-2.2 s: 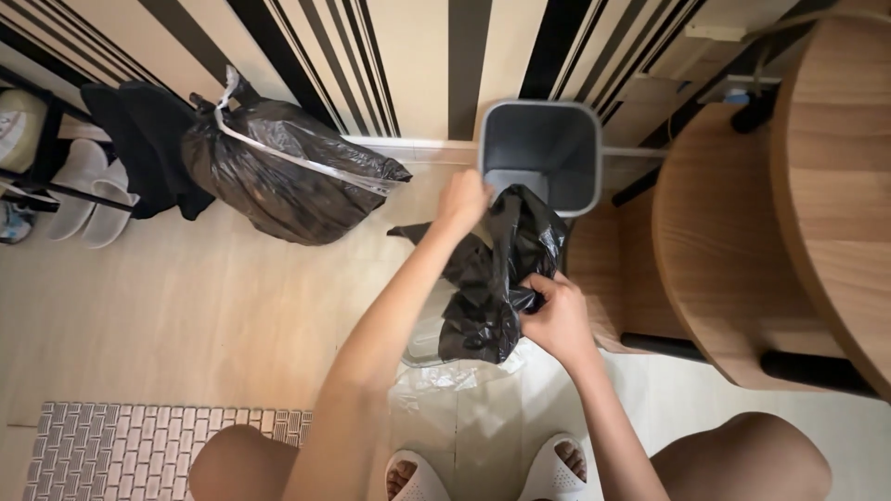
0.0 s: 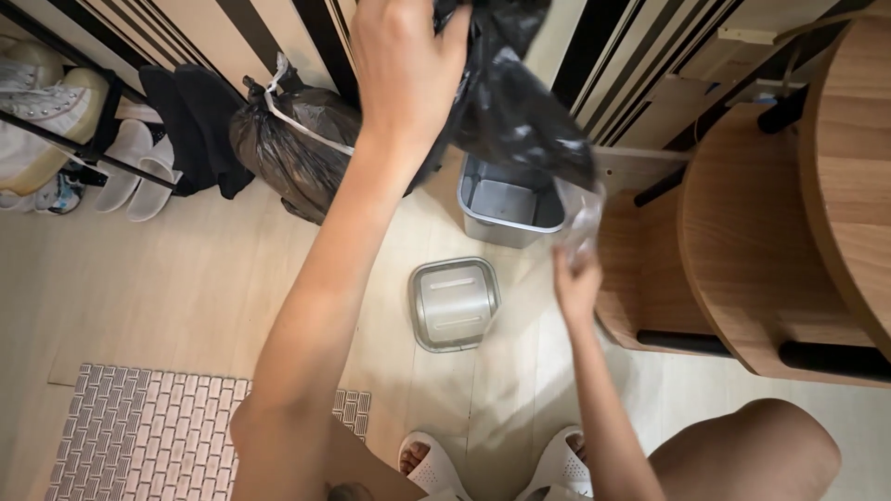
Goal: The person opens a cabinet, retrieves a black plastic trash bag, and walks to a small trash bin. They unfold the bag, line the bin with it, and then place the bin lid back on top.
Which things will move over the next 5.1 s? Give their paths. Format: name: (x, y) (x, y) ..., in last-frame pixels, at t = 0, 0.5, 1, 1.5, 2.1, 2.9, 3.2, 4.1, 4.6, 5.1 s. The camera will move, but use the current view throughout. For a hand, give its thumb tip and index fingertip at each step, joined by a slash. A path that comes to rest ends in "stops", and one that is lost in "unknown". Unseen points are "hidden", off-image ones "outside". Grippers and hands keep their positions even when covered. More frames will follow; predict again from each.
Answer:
empty black plastic bin liner: (508, 90) (489, 64) (531, 89) (551, 89) (513, 155) (494, 211) (510, 209) (485, 201) (501, 195) (503, 197)
left hand: (461, 6)/outside (492, 57)/(487, 2) (538, 103)/(552, 86) (547, 123)/(574, 96) (499, 181)/(509, 156) (486, 195)/(505, 202) (458, 176)/(467, 159) (436, 172)/(450, 160) (474, 197)/(465, 148) (415, 207)/(395, 139)
right hand: (555, 248)/(562, 248) (539, 186)/(536, 176) (508, 279)/(537, 251) (512, 244)/(535, 241) (551, 217)/(562, 217) (528, 239)/(542, 207) (562, 235)/(569, 222) (544, 224)/(567, 196) (556, 187)/(575, 190) (591, 245)/(590, 202)

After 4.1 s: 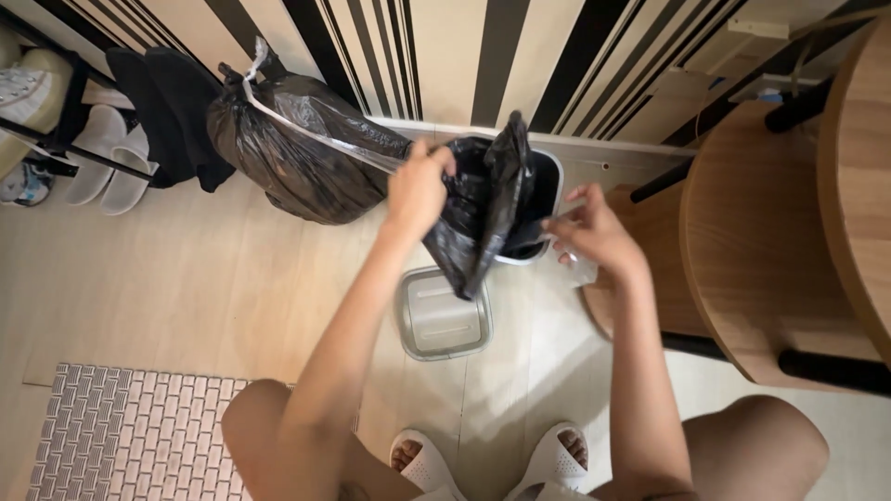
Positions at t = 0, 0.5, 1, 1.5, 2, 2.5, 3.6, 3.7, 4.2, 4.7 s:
empty black plastic bin liner: (484, 206) (501, 200) (502, 203) (517, 193) (497, 206) (499, 198) (498, 215) (494, 208) (495, 213) (506, 221)
small gray trash bin: (518, 206) (518, 206) (518, 206) (518, 206) (518, 206) (518, 206) (518, 206) (518, 206) (494, 214) (503, 223)
left hand: (433, 175)/(448, 162) (472, 201)/(464, 151) (412, 211)/(391, 141) (431, 210)/(420, 146) (412, 187)/(392, 164) (399, 114)/(402, 119) (423, 254)/(420, 222) (423, 251)/(423, 225) (440, 225)/(429, 225) (423, 206)/(431, 210)
right hand: (545, 230)/(569, 201) (559, 195)/(578, 198) (594, 254)/(593, 209) (478, 216)/(471, 194) (494, 182)/(491, 174) (603, 126)/(610, 133) (548, 270)/(568, 224) (545, 268)/(562, 222) (550, 232)/(564, 207) (563, 223)/(569, 190)

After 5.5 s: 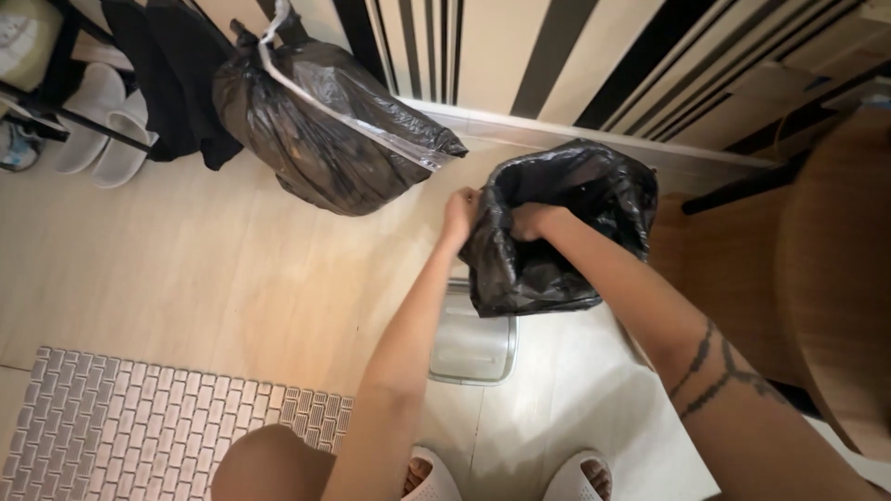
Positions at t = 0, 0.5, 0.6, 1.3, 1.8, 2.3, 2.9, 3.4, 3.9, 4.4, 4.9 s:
empty black plastic bin liner: (561, 227) (566, 228) (575, 227) (560, 229) (564, 233) (572, 235) (566, 225) (553, 220) (542, 228) (538, 223) (517, 220)
small gray trash bin: (561, 231) (561, 231) (561, 231) (561, 231) (561, 231) (561, 231) (561, 231) (566, 224) (532, 227) (538, 225) (521, 220)
left hand: (480, 191)/(480, 197) (461, 178)/(461, 195) (481, 194)/(479, 201) (484, 243)/(486, 247) (469, 292)/(482, 292) (514, 325)/(516, 317) (573, 302)/(551, 292) (549, 295)/(538, 290) (601, 308)/(592, 279) (608, 298)/(595, 266) (533, 302)/(534, 291)
right hand: (514, 234)/(517, 231) (513, 237)/(512, 232) (515, 237)/(514, 233) (505, 262)/(506, 256) (506, 260)/(507, 252) (500, 257)/(507, 247) (609, 293)/(617, 293) (612, 278)/(596, 262) (637, 220)/(599, 219) (623, 233)/(598, 227) (594, 234)/(579, 234)

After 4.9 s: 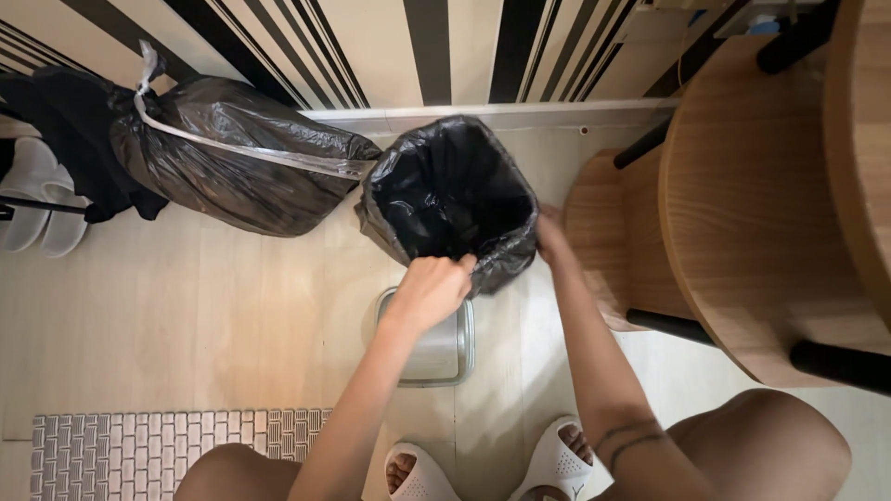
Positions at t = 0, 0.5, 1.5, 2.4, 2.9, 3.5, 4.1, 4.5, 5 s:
empty black plastic bin liner: (450, 205) (447, 211) (438, 240) (427, 237) (431, 229) (419, 228) (411, 236) (423, 219) (422, 212)
small gray trash bin: (452, 205) (448, 214) (438, 242) (427, 240) (427, 233) (419, 233) (411, 239) (423, 222) (422, 214)
left hand: (462, 279)/(463, 268) (493, 287)/(496, 241) (478, 226)/(467, 233) (460, 222)/(457, 224) (459, 264)/(460, 257) (462, 253)/(467, 245) (463, 226)/(472, 231) (481, 230)/(485, 228) (482, 227)/(481, 220)
right hand: (533, 203)/(523, 206) (538, 189)/(529, 191) (479, 162)/(478, 166) (473, 196)/(463, 197) (522, 262)/(508, 227) (522, 230)/(522, 193) (526, 213)/(523, 196) (488, 221)/(496, 203) (491, 179)/(510, 159)

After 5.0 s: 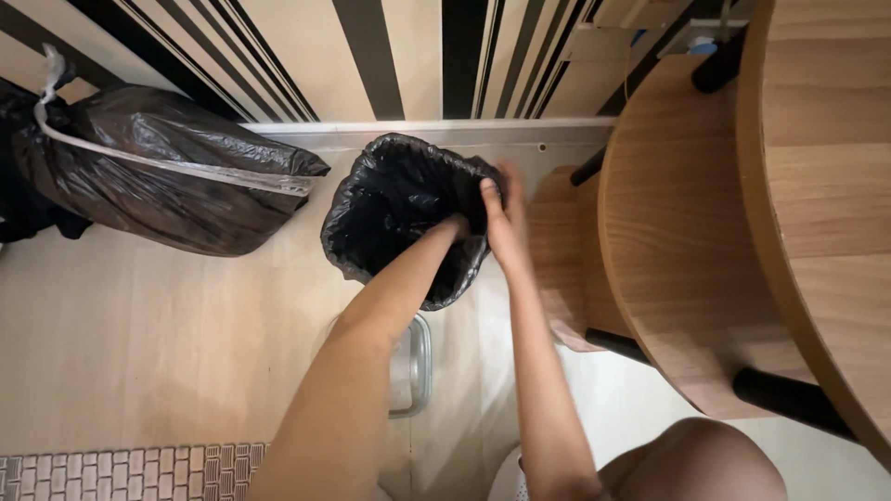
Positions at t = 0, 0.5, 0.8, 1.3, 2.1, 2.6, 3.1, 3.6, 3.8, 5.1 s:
empty black plastic bin liner: (412, 218) (426, 202) (418, 207) (413, 221) (433, 236) (493, 217) (511, 221) (533, 229) (519, 225) (510, 227)
small gray trash bin: (412, 221) (426, 205) (417, 210) (410, 223) (432, 239) (494, 219) (514, 222) (536, 228) (523, 224) (512, 226)
left hand: (472, 233)/(470, 226) (442, 276)/(445, 268) (446, 274)/(448, 266) (451, 270)/(453, 262) (449, 235)/(450, 232) (402, 277)/(403, 260) (423, 275)/(419, 261) (380, 264)/(373, 249) (349, 238)/(353, 205) (416, 166)/(415, 147)
right hand: (489, 186)/(507, 165) (478, 252)/(491, 226) (430, 275)/(476, 239) (434, 320)/(492, 237) (510, 314)/(525, 297) (460, 274)/(445, 265) (447, 271)/(447, 266) (474, 270)/(478, 262) (475, 261)/(473, 247) (450, 232)/(454, 231)

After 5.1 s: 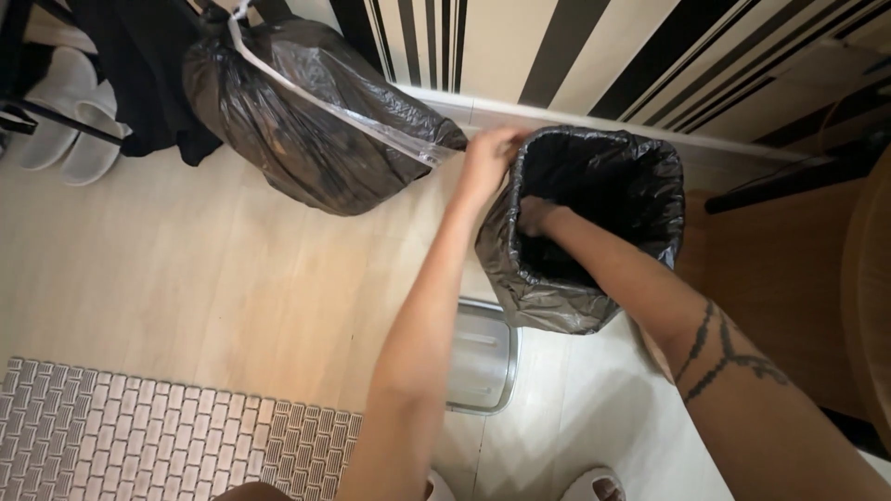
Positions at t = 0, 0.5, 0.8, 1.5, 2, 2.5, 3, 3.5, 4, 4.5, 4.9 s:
empty black plastic bin liner: (588, 225) (575, 232) (573, 233) (577, 227) (586, 227) (574, 215) (574, 219) (581, 228) (586, 216) (611, 197) (570, 194)
small gray trash bin: (590, 225) (578, 232) (573, 235) (577, 228) (586, 228) (574, 216) (574, 221) (581, 229) (585, 219) (610, 201) (570, 198)
left hand: (518, 144)/(522, 124) (477, 216)/(461, 188) (528, 254)/(494, 216) (519, 303)/(495, 251) (529, 315)/(517, 297) (565, 336)/(558, 310) (594, 312)/(592, 305) (518, 199)/(494, 135) (523, 144)/(530, 118) (555, 113)/(526, 85) (513, 199)/(498, 180)
right hand: (517, 222)/(520, 222) (516, 235)/(514, 221) (503, 240)/(505, 222) (521, 270)/(521, 260) (520, 260)/(525, 255) (529, 248)/(529, 237) (558, 265)/(556, 263) (561, 163)/(550, 114) (661, 213)/(699, 188) (681, 201)/(716, 188) (617, 207)/(605, 198)

